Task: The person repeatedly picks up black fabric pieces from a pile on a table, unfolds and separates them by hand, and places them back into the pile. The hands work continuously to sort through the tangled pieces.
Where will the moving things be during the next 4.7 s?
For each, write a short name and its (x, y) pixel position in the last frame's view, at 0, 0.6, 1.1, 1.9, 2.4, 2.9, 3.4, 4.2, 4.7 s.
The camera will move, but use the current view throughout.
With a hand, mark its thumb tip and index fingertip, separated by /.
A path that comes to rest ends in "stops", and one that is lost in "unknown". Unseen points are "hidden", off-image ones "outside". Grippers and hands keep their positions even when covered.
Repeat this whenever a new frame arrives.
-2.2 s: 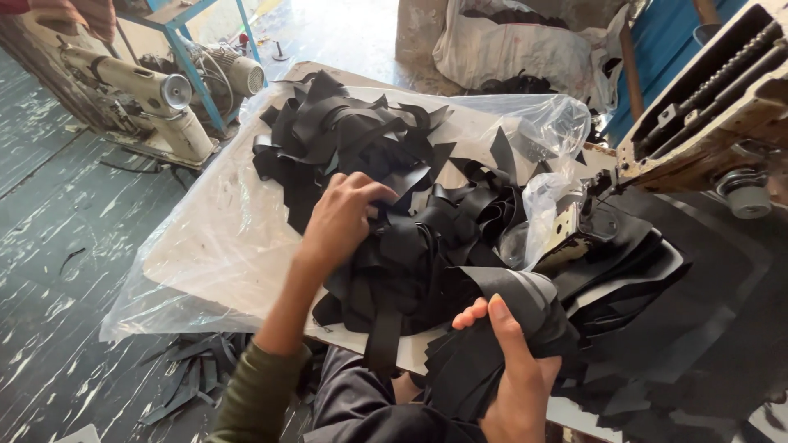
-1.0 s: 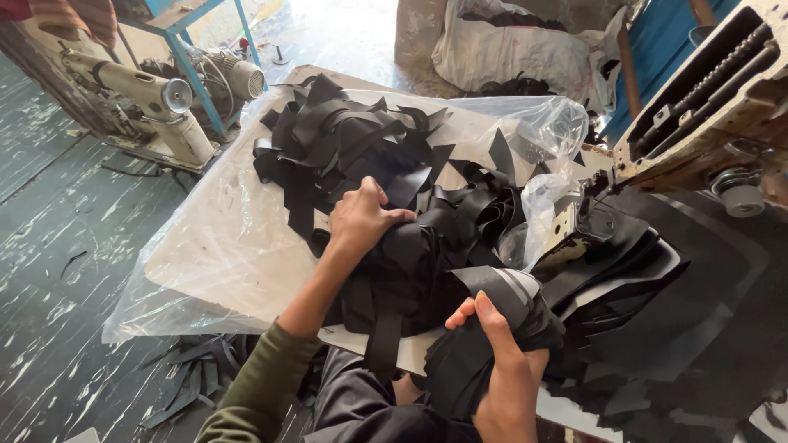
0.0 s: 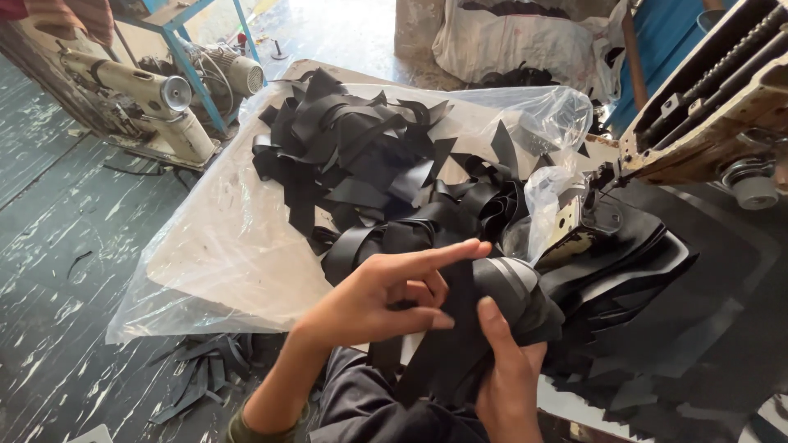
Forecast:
stack of black fabric strips: (502, 320) (505, 323) (487, 325) (507, 328) (509, 331) (496, 325) (494, 317) (487, 319) (532, 294)
black fabric strip: (451, 314) (469, 319) (464, 296) hidden hidden hidden hidden hidden hidden
black fabric strip: hidden hidden hidden hidden (402, 195) (402, 224) (461, 268) (464, 300) hidden
left hand: (440, 329)/(473, 246) (466, 331)/(502, 266) (439, 304)/(444, 292) (380, 221)/(379, 214) (372, 191)/(398, 163) (398, 250)/(396, 172) (456, 313)/(458, 213) (433, 331)/(426, 353) (513, 276)/(513, 259)
right hand: (490, 309)/(499, 281) (484, 308)/(487, 286) (480, 316)/(471, 301) (523, 300)/(508, 298) (504, 305)/(503, 293) (485, 301)/(483, 292) (481, 316)/(470, 275) (458, 343)/(460, 294) (529, 367)/(513, 321)

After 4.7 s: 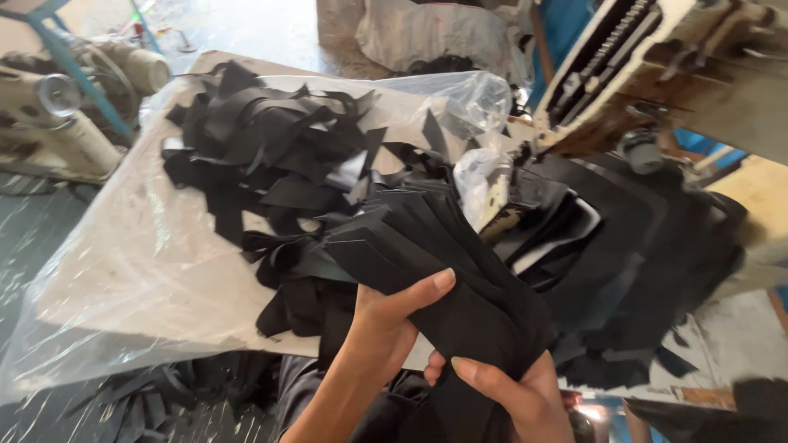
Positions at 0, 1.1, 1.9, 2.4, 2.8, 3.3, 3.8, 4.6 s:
stack of black fabric strips: (462, 295) (671, 284) (655, 278) (627, 283) (568, 291) stops
folded bundle of black fabric strips: hidden hidden hidden hidden hidden hidden (417, 201) (452, 297)
left hand: (441, 281)/(441, 261) (702, 148)/(712, 177) (671, 198)/(654, 176) (622, 296)/(608, 237) (430, 377)/(432, 350) (270, 296)/(263, 275) (247, 370)/(240, 355) (300, 342)/(298, 312)
right hand: (467, 370)/(448, 325) (738, 225)/(724, 221) (766, 319)/outside (637, 198)/(649, 182) (647, 293)/(631, 294) (340, 298)/(348, 261) (440, 198)/(420, 211) (474, 311)/(456, 314)

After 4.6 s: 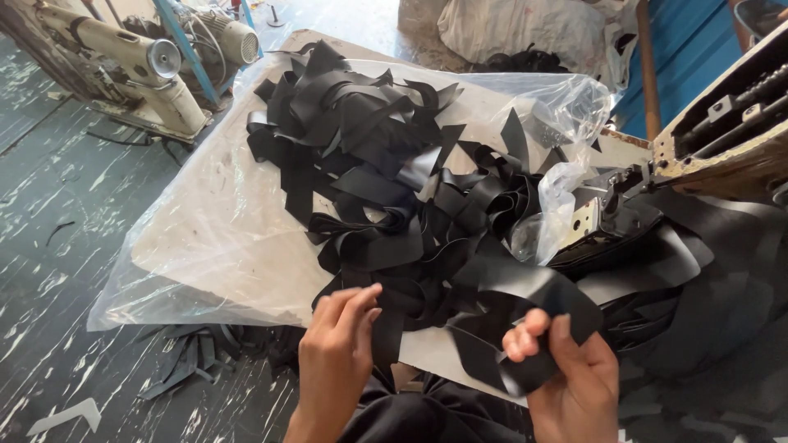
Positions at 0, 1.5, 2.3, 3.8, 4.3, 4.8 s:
folded bundle of black fabric strips: (542, 302) (475, 345) (489, 306) (477, 339) (503, 297) (499, 296)
left hand: (375, 315)/(380, 287) (451, 368)/(498, 315) (420, 281)/(443, 228) (458, 320)/(462, 304) (489, 367)/(468, 326) (477, 417)/(447, 402)
right hand: (566, 321)/(545, 320) (506, 316)/(449, 325) (502, 324)/(483, 326) (518, 325)/(454, 343) (522, 288)/(489, 296) (508, 292)/(473, 293)

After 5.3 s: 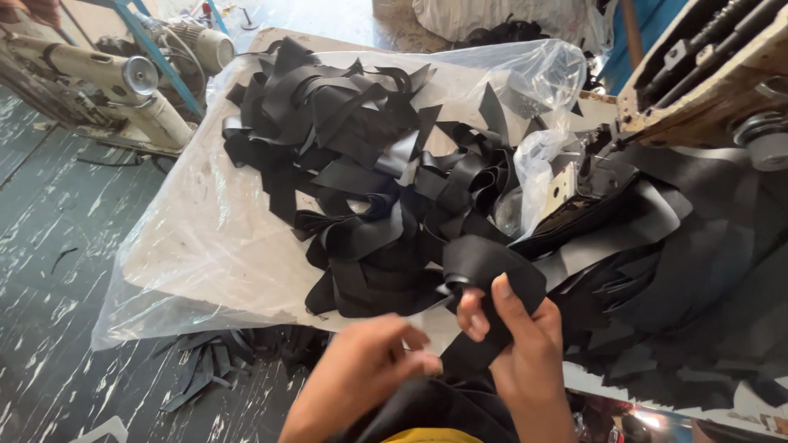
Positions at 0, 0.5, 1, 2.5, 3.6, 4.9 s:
folded bundle of black fabric strips: (495, 281) (513, 281) (542, 276) (520, 286) (538, 286) (511, 288)
black fabric strip: hidden (396, 233) (440, 262) (513, 267) hidden hidden
left hand: (431, 365)/(421, 354) (397, 205)/(371, 206) (412, 264)/(447, 241) (369, 249)/(371, 225) (352, 279)/(371, 264) (365, 303)/(365, 286)
right hand: (504, 281)/(480, 286) (527, 282)/(524, 307) (548, 271)/(514, 272) (533, 292)/(524, 300) (532, 297)/(530, 296) (502, 292)/(497, 292)

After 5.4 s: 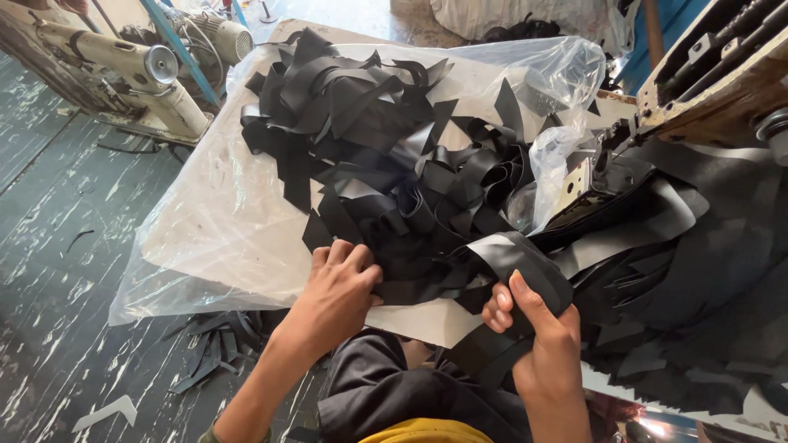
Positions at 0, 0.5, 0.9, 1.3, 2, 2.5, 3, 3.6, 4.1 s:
folded bundle of black fabric strips: (527, 277) (526, 277) (528, 275) (522, 281) (501, 282) (518, 273) (547, 276) (482, 282) (470, 328)
black fabric strip: (396, 285) (400, 279) (418, 281) (412, 279) (445, 268) (500, 257) hidden hidden hidden
black fabric strip: hidden hidden hidden hidden hidden hidden (413, 271) (421, 306) (456, 332)
left hand: (376, 294)/(372, 279) (384, 291)/(377, 278) (392, 279)/(395, 256) (399, 266)/(396, 250) (447, 326)/(445, 249) (427, 279)/(380, 180) (398, 281)/(396, 259) (412, 320)/(418, 242) (439, 355)/(485, 286)
right hand: (518, 280)/(514, 281) (518, 281)/(514, 282) (519, 279)/(516, 280) (507, 283)/(502, 284) (490, 287)/(477, 282) (521, 294)/(509, 286) (549, 281)/(543, 284) (460, 315)/(461, 307) (496, 314)/(451, 320)

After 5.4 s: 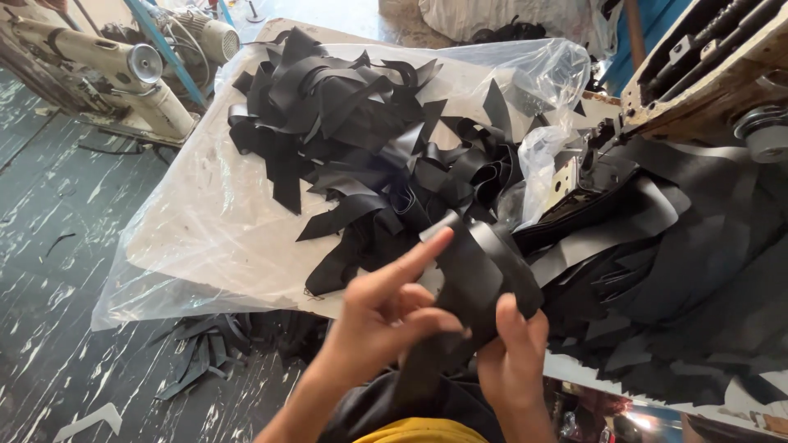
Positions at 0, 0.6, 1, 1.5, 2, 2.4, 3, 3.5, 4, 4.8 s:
folded bundle of black fabric strips: (495, 277) (534, 272) (524, 271) (495, 277) (533, 272) (518, 274) (507, 273) (499, 276) (495, 276) (514, 267)
black fabric strip: hidden (392, 261) (424, 262) (462, 271) (529, 264) hidden hidden hidden hidden hidden
black fabric strip: hidden hidden hidden hidden hidden (387, 249) (392, 245) (446, 284) (470, 264) (508, 258)
left hand: (452, 331)/(444, 230) (377, 265)/(377, 241) (414, 285)/(389, 256) (454, 329)/(460, 249) (389, 263)/(388, 241) (387, 267)/(395, 240) (376, 244)/(369, 230) (458, 313)/(440, 278) (474, 353)/(490, 263) (386, 252)/(382, 211)
right hand: (497, 300)/(487, 277) (539, 288)/(531, 287) (519, 282)/(512, 280) (499, 297)/(488, 281) (528, 293)/(521, 281) (511, 287)/(505, 286) (493, 286)/(489, 282) (477, 287)/(484, 270) (486, 311)/(482, 285) (517, 297)/(504, 268)

